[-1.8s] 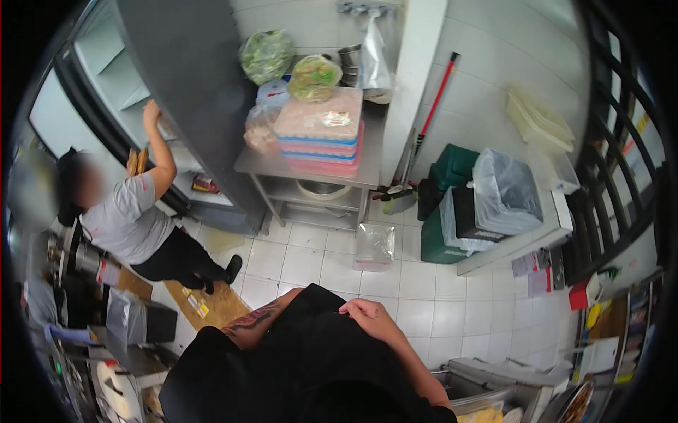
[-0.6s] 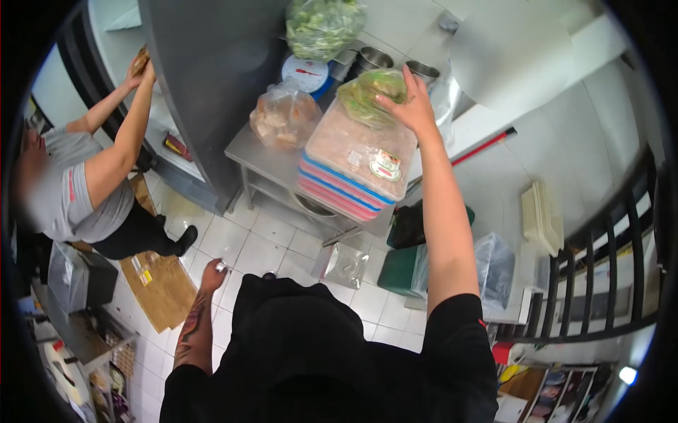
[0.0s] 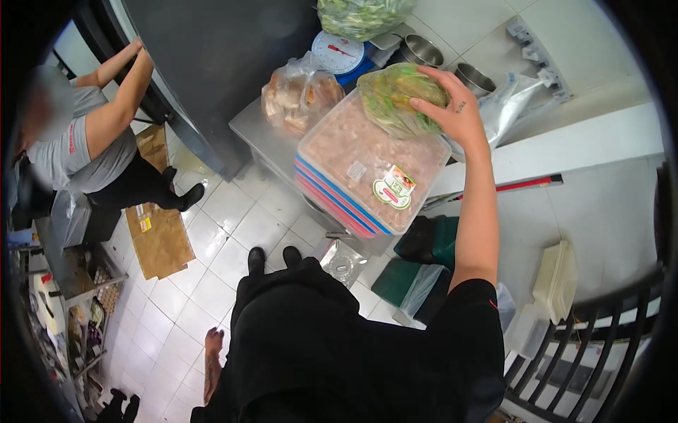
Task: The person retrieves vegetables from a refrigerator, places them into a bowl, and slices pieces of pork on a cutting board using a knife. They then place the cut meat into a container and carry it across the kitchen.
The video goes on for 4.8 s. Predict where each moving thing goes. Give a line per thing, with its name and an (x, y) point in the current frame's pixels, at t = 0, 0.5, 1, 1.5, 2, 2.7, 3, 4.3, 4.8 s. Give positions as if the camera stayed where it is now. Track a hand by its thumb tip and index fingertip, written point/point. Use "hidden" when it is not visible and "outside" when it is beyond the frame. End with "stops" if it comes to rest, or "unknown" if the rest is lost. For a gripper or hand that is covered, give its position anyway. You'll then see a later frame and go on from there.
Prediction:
clear plastic bag of green and yellow vegetables: (402, 100) (409, 100) (410, 101) (411, 99) (410, 98) (405, 98) (404, 101) (410, 145) (407, 151)
left hand: (221, 329)/(214, 325) (227, 321)/(218, 316) (255, 337)/(249, 333) (246, 328)/(240, 324) (258, 340)/(252, 335) (305, 379)/(299, 375) (309, 377)/(303, 373) (215, 307)/(214, 303) (214, 302)/(211, 298)
right hand: (416, 99)/(422, 68) (428, 91)/(428, 67) (428, 132)/(454, 94) (435, 113)/(448, 94) (440, 110)/(447, 94) (423, 107)/(447, 75) (400, 78)/(414, 49) (417, 188)/(443, 155) (408, 197)/(429, 171)

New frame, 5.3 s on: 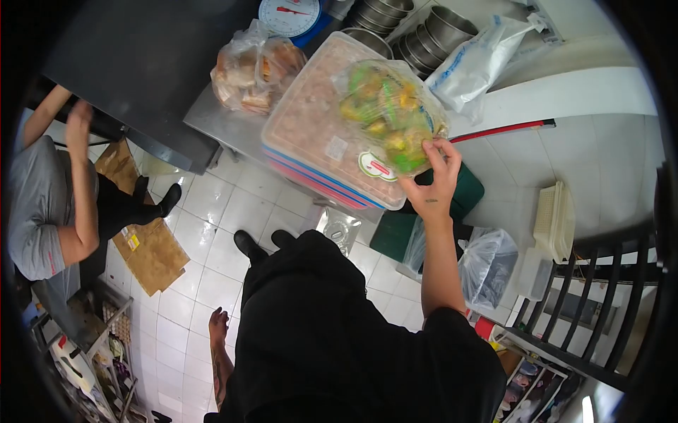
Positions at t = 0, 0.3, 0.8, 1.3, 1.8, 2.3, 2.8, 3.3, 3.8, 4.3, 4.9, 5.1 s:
clear plastic bag of green and yellow vegetables: (390, 113) (391, 93) (381, 47) (377, 54) stops
left hand: (225, 308)/(221, 304) (221, 308)/(217, 303) (230, 320)/(225, 316) (256, 332)/(250, 327) (271, 336)/(266, 332) (277, 339)/(271, 335) (288, 354)/(282, 350) (310, 361)/(305, 358) (310, 361)/(305, 358) (298, 362)/(291, 361) (304, 348)/(296, 346) (296, 346)/(288, 345)
right hand: (404, 167)/(424, 138) (419, 132)/(434, 88) (391, 27)/(392, 6) (384, 49)/(391, 6) (402, 151)/(400, 139) (458, 141)/(452, 128) (390, 270)/(388, 261) (410, 407)/(401, 399) (323, 315)/(315, 310) (453, 246)/(495, 195) (439, 197)/(506, 152) (282, 232)/(267, 196)

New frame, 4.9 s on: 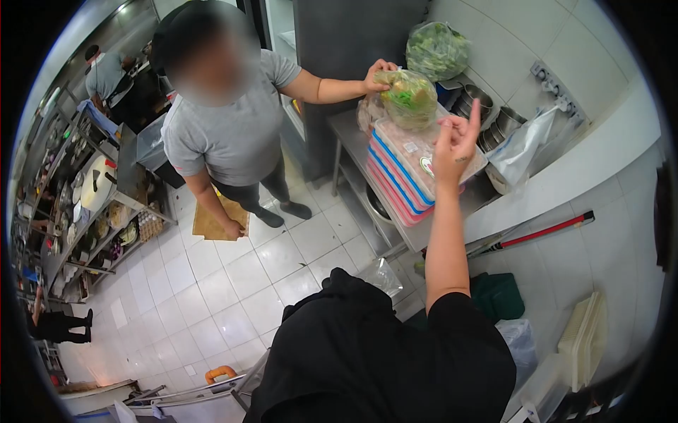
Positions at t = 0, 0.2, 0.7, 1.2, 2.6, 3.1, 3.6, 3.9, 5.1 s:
left hand: (282, 349)/(276, 345) (275, 345)/(268, 342) (286, 341)/(276, 340) (281, 345)/(273, 345) (298, 351)/(299, 353) (307, 360)/(308, 364) (222, 345)/(219, 345) (247, 353)/(247, 352) (236, 335)/(238, 339)
right hand: (442, 118)/(470, 97) (366, 139)/(369, 121) (316, 254)/(313, 246) (305, 260)/(306, 254) (267, 268)/(268, 271) (306, 230)/(306, 230) (299, 252)/(298, 249) (255, 235)/(247, 233) (81, 267)/(83, 274)

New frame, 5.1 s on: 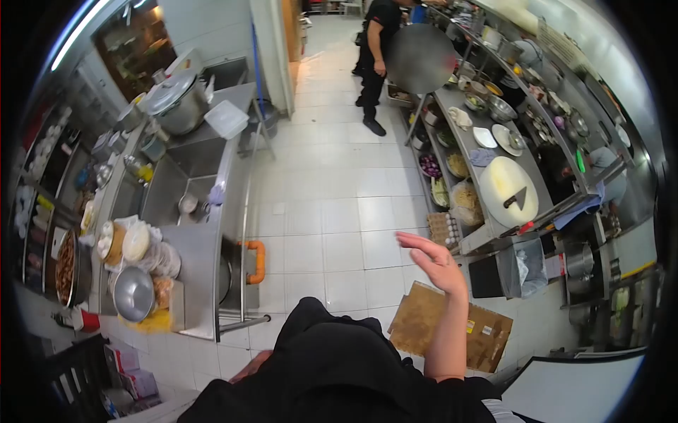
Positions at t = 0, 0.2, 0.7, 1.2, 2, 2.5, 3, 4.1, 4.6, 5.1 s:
left hand: (279, 354)/(276, 344) (288, 340)/(284, 334) (312, 214)/(312, 205) (373, 196)/(370, 192) (393, 161)/(392, 160) (342, 158)/(338, 158) (298, 173)/(297, 176) (302, 105)/(305, 111) (300, 88)/(300, 91) (319, 64)/(321, 66)
right hand: (412, 250)/(402, 239) (399, 247)/(396, 244) (427, 315)/(425, 316) (441, 274)/(436, 275) (456, 202)/(452, 209) (455, 119)/(462, 118) (410, 148)/(415, 153) (334, 168)/(334, 174) (325, 142)/(329, 146) (391, 100)/(397, 101)

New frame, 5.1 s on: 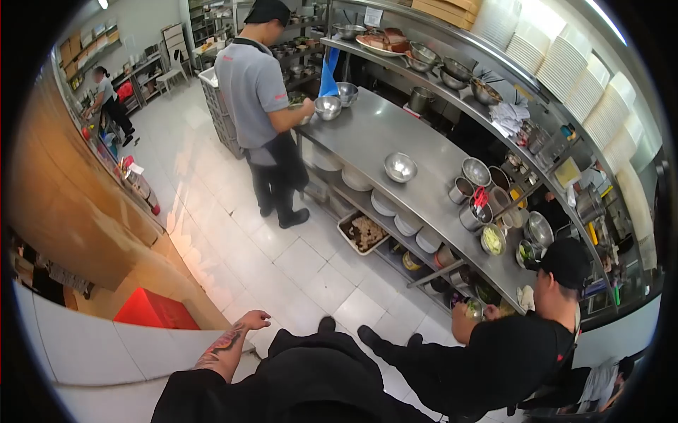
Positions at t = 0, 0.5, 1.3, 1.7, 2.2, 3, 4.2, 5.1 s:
left hand: (270, 323)/(269, 316) (263, 269)/(262, 265) (273, 58)/(276, 53) (266, 60)/(268, 57) (217, 53)/(224, 52) (231, 45)/(237, 44) (248, 44)/(253, 39) (242, 282)/(241, 283)
right hand: (440, 321)/(444, 313) (357, 289)/(358, 293) (316, 161)/(317, 163) (332, 79)/(329, 87) (271, 63)/(276, 62) (249, 64)/(265, 54) (180, 135)/(192, 133) (283, 410)/(277, 407)

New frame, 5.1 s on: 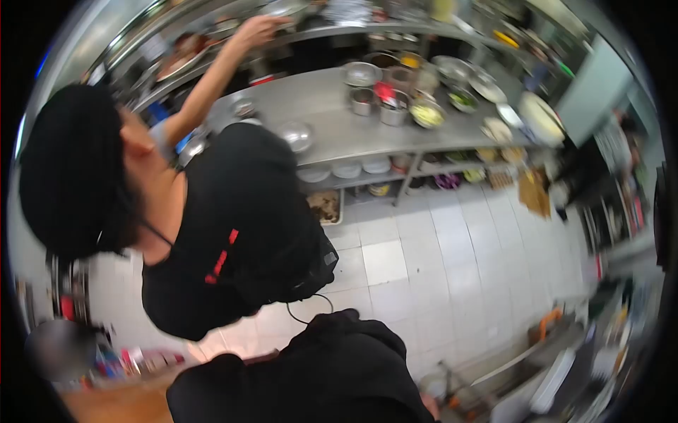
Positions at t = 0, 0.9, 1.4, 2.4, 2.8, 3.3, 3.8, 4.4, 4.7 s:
white-framed glass refrigerator door: hidden hidden (547, 68) (547, 68) (547, 68) (547, 68) (557, 62) (558, 61) (554, 52)
left hand: (291, 346)/(290, 346) (412, 275)/(410, 275) (509, 199)/(505, 198) (600, 139)/(600, 141) (598, 108)/(599, 108) (570, 70)/(570, 70) (574, 55)/(575, 54) (577, 56)/(577, 55) (565, 45)/(566, 43)
right hand: (420, 386)/(415, 389) (534, 273)/(531, 268) (555, 256)/(553, 255) (590, 151)/(588, 151) (584, 120)/(582, 119) (580, 116)/(578, 118) (567, 92)/(565, 94) (559, 77)/(558, 78) (556, 76)/(555, 77)

